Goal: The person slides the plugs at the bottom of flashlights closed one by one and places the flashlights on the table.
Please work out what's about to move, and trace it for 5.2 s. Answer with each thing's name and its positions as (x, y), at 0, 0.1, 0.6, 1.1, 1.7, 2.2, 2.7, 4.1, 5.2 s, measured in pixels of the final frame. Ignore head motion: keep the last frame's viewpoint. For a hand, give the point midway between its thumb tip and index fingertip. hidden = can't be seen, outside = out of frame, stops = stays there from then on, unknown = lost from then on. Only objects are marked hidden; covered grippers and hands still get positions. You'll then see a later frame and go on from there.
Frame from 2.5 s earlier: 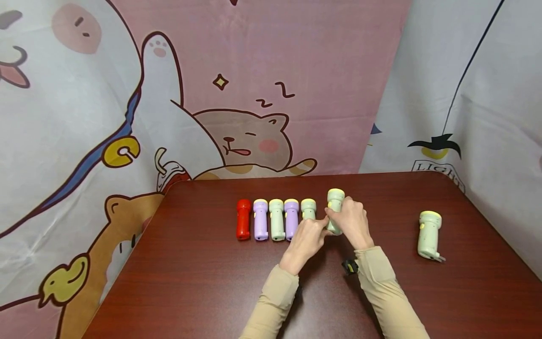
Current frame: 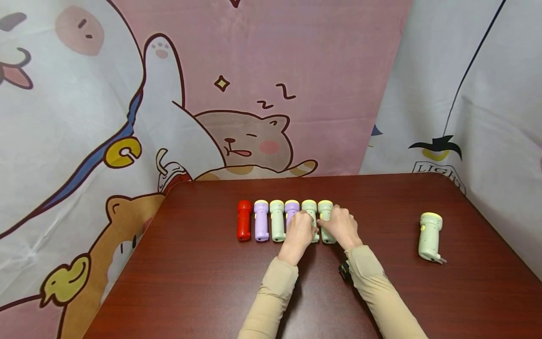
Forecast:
right hand: (329, 219) (329, 219) (329, 218) (334, 215) (360, 209) (387, 206) (411, 208) (437, 227) (437, 230)

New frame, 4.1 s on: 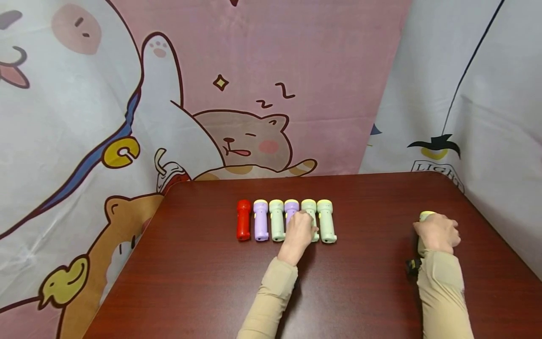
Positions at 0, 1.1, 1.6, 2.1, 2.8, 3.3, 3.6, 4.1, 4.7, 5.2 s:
pale green flashlight with yellow rim: (429, 234) (428, 235) (425, 231) (419, 225) (409, 219) (393, 214) (386, 211) (376, 208) (367, 206) (356, 204)
left hand: (317, 231) (316, 231) (317, 232) (317, 231) (317, 231) (317, 231) (317, 230) (317, 230) (321, 223) (333, 219)
right hand: (436, 225) (437, 228) (433, 226) (427, 222) (415, 215) (398, 209) (391, 206) (382, 203) (373, 200) (362, 197)

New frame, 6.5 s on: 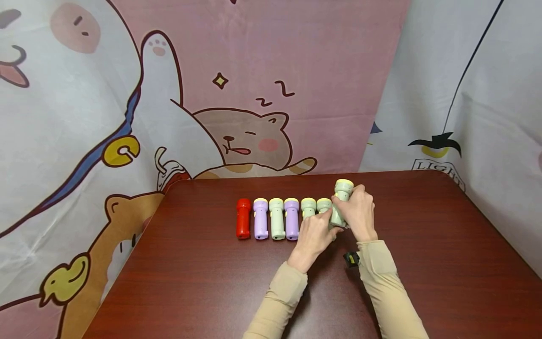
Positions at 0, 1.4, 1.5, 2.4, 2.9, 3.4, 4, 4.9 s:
left hand: (341, 219) (336, 218) (335, 218) (333, 215) stops

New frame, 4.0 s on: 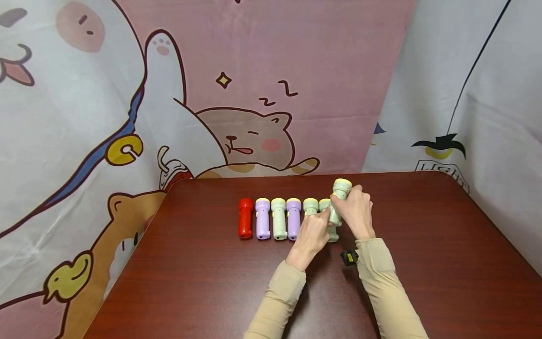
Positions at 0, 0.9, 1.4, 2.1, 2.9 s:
pale green flashlight with yellow rim: (339, 202) (340, 204) (340, 208) (350, 212) (348, 219)
left hand: (331, 216) (333, 217) (338, 223) (339, 234) (336, 236)
right hand: (345, 197) (346, 198) (346, 200) (355, 205) (351, 212)

